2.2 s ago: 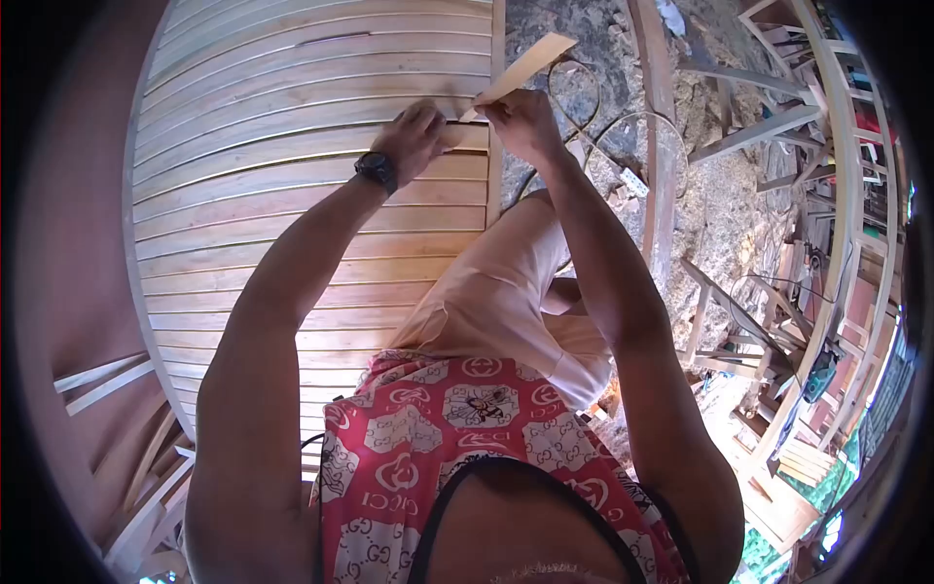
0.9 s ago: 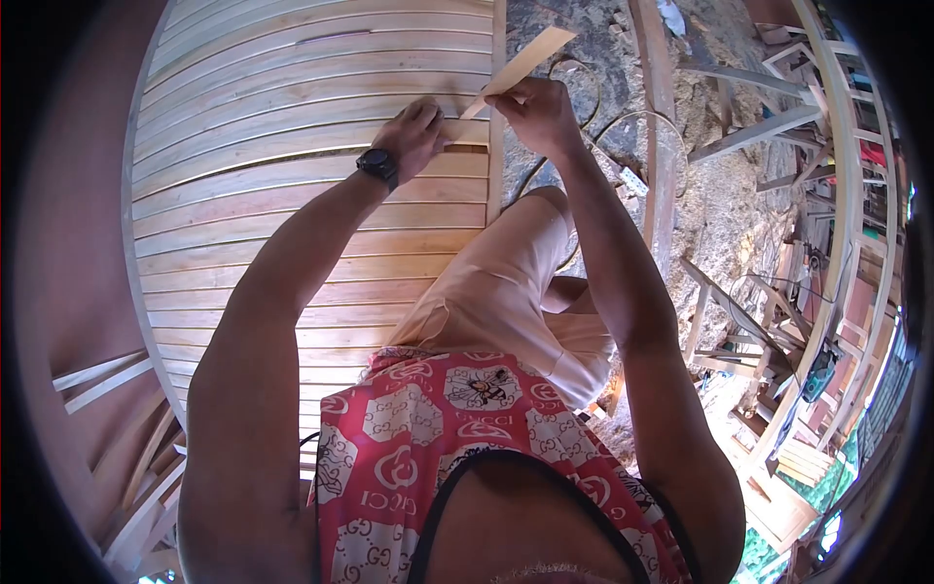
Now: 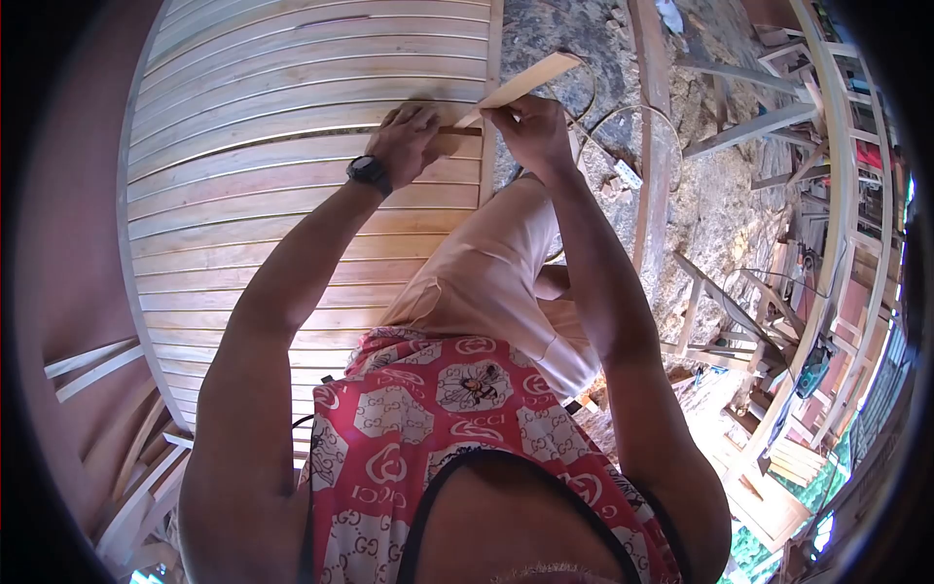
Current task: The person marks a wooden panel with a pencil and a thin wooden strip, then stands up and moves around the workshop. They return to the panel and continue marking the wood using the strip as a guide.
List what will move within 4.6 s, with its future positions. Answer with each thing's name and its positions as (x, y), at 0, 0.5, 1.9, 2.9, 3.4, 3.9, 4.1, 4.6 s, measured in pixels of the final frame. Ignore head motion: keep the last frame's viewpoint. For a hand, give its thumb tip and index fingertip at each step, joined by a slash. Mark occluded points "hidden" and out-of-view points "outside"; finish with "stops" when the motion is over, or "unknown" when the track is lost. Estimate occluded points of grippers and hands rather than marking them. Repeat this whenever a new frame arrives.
thin wooden strip: (521, 85) (519, 84) (525, 80) (517, 118) stops
left hand: (440, 154)/(436, 120) (439, 154)/(437, 124) (439, 152)/(438, 122) (440, 176)/(447, 144) (441, 171)/(445, 145) (440, 174)/(447, 138) (443, 172)/(453, 128) (442, 177)/(462, 128)
right hand: (488, 108)/(484, 105) (489, 107)/(484, 105) (491, 109)/(487, 104) (485, 141)/(484, 135) (491, 140)/(484, 134) (487, 138)/(484, 132) stops

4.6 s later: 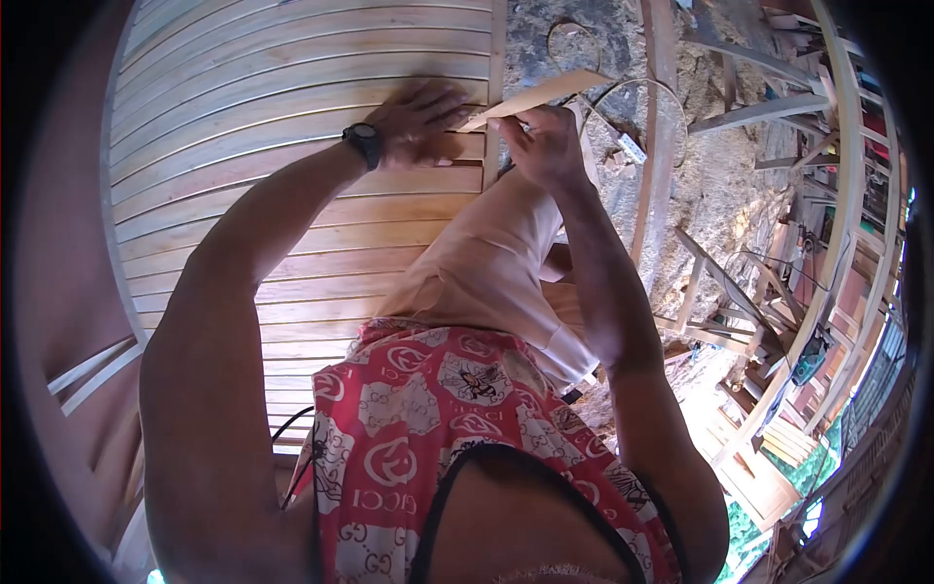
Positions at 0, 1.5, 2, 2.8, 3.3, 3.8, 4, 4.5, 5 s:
thin wooden strip: (534, 98) (537, 126) (582, 90) (539, 150) (538, 154) (541, 153) (574, 141) (540, 200) (533, 200)
left hand: (444, 159)/(465, 106) (445, 150)/(466, 112) (433, 145)/(462, 118) (436, 178)/(444, 164) (437, 184)/(452, 169) (443, 184)/(459, 168) (440, 190)/(454, 168) (438, 209)/(441, 163) (440, 210)/(443, 166)
right hand: (493, 119)/(494, 112) (494, 130)/(499, 122) (510, 116)/(514, 108) (493, 160)/(489, 152) (491, 164)/(490, 155) (492, 162)/(492, 150) (502, 168)/(499, 154) (495, 199)/(493, 193) (484, 204)/(496, 201)

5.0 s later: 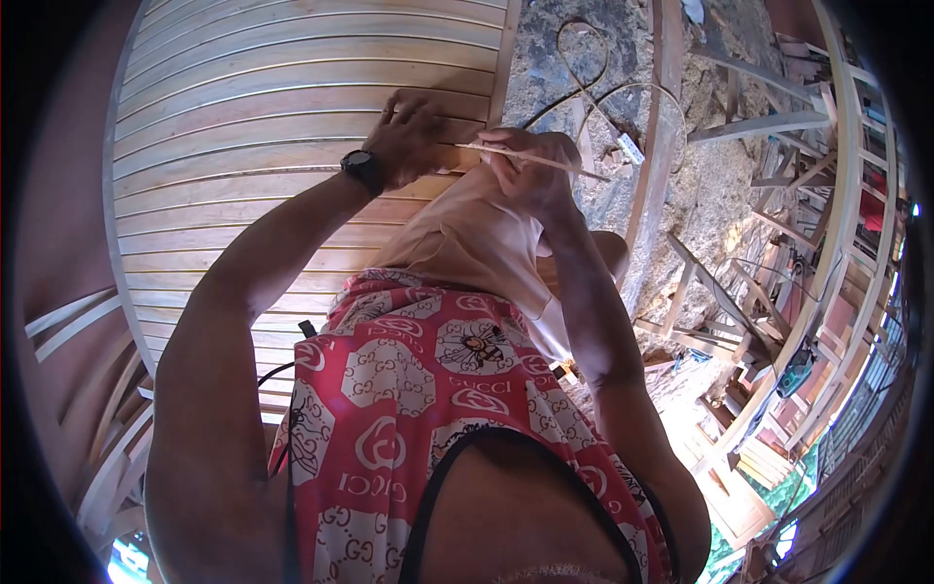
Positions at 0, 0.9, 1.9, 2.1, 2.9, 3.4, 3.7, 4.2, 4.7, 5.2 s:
thin wooden strip: (534, 158) (550, 172) (521, 197) (521, 197) (562, 214) (524, 186) (511, 192) (496, 177) (482, 165) (518, 167)
left hand: (439, 167)/(447, 124) (433, 196)/(447, 172) (434, 193)/(449, 166) (437, 192)/(450, 164) (416, 216)/(433, 181) (421, 221)/(434, 187) (424, 208)/(434, 177) unknown
right hand: (485, 158)/(497, 155) (491, 174)/(492, 163) (478, 193)/(478, 191) (478, 191)/(476, 185) (510, 188)/(505, 180) (477, 189)/(470, 182) (475, 203)/(468, 197) unknown

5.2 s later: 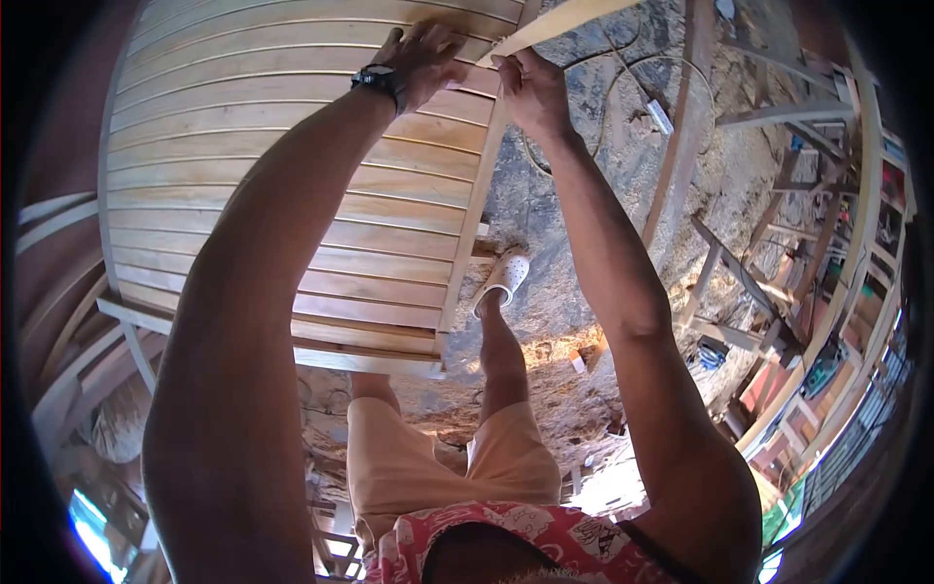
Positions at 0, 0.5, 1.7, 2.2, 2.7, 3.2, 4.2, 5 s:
thin wooden strip: (562, 20) (578, 27) (569, 64) (566, 57) (599, 59) (575, 94) (555, 119) (506, 124)
left hand: (452, 77)/(463, 49) (453, 75)/(456, 60) (453, 113)/(450, 68) (456, 105)/(452, 71) (450, 131)/(448, 110) (448, 149)/(450, 113) (447, 142)/(448, 113) (460, 121)/(467, 89)
right hand: (497, 60)/(495, 45) (496, 57)/(500, 48) (486, 86)/(487, 81) (485, 83)/(485, 76) (497, 86)/(498, 80) (482, 112)/(484, 102) (473, 119)/(471, 109) (483, 182)/(489, 178)

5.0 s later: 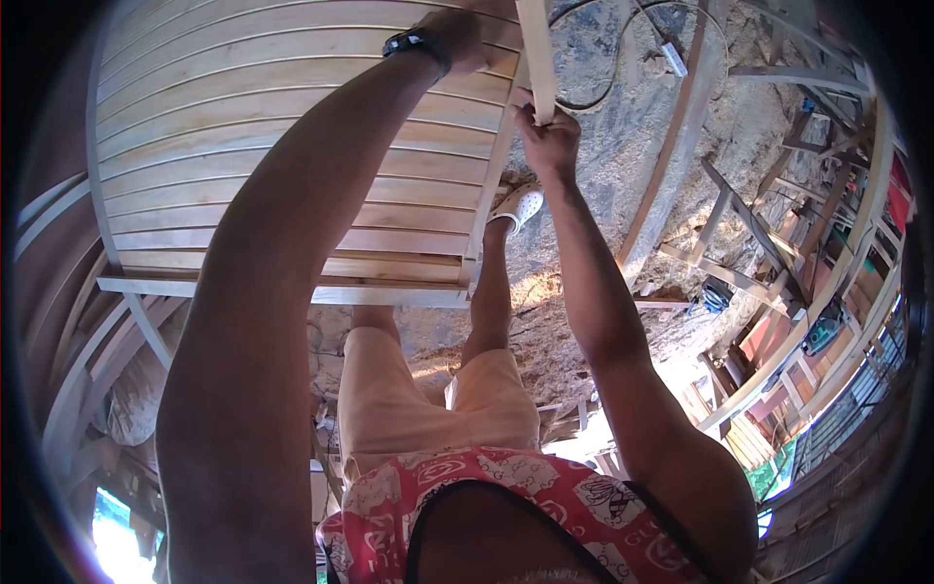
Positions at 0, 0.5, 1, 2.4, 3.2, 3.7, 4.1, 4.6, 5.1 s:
thin wooden strip: (537, 51) (476, 67) (478, 57) (564, 93) (573, 88) (603, 113) (569, 127) (565, 139) (601, 135)
left hand: (493, 45)/(498, 16) (479, 51)/(478, 32) (484, 57)/(482, 34) (459, 98)/(471, 61) (463, 89)/(465, 68) (456, 106)/(454, 78) (453, 124)/(455, 79) (456, 122)/(456, 81) (459, 128)/(456, 107)
right hand: (513, 107)/(519, 104) (513, 94)/(511, 80) (506, 97)/(509, 83) (509, 80)/(510, 74) (508, 75)/(509, 65) (520, 105)/(518, 95) (506, 115)/(503, 105) (505, 118)/(504, 108) (519, 122)/(515, 112)

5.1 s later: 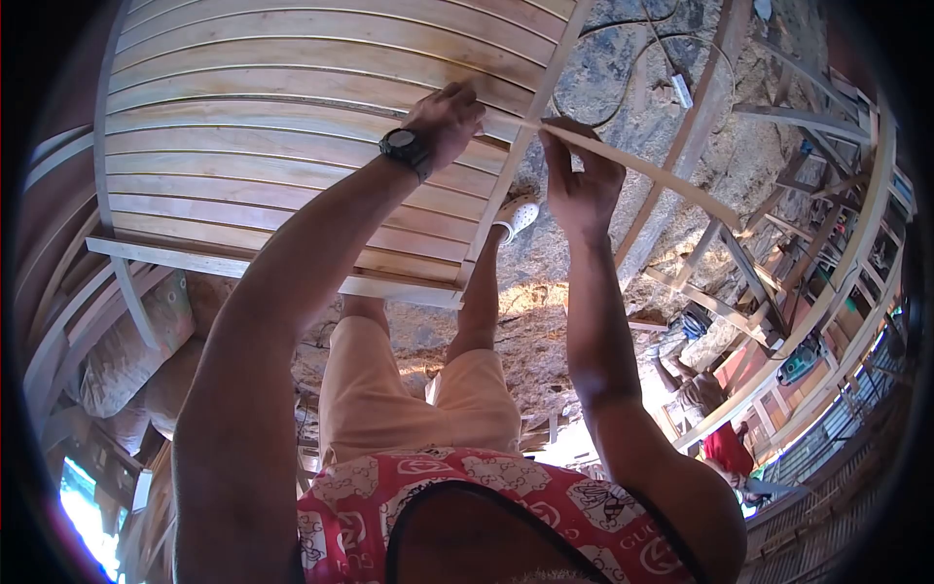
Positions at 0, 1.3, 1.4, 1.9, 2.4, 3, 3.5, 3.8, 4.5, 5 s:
thin wooden strip: (620, 158) (572, 201) (570, 206) (557, 241) (551, 236) (569, 196) (604, 230) (552, 248) (528, 248) (532, 249)
left hand: (479, 133)/(480, 112) (469, 152)/(480, 121) (468, 158)/(473, 135) (457, 185)/(473, 141) (458, 182)/(471, 139) (462, 174)/(468, 153) (461, 176)/(458, 164) (451, 185)/(458, 171) (441, 205)/(450, 169) (445, 200)/(454, 172)
right hand: (546, 135)/(546, 125) (517, 162)/(519, 153) (520, 164)/(522, 155) (510, 200)/(508, 194) (504, 198)/(502, 189) (509, 195)/(512, 182) (531, 220)/(527, 210) (506, 233)/(502, 227) (494, 227)/(491, 221) (490, 227)/(489, 218)

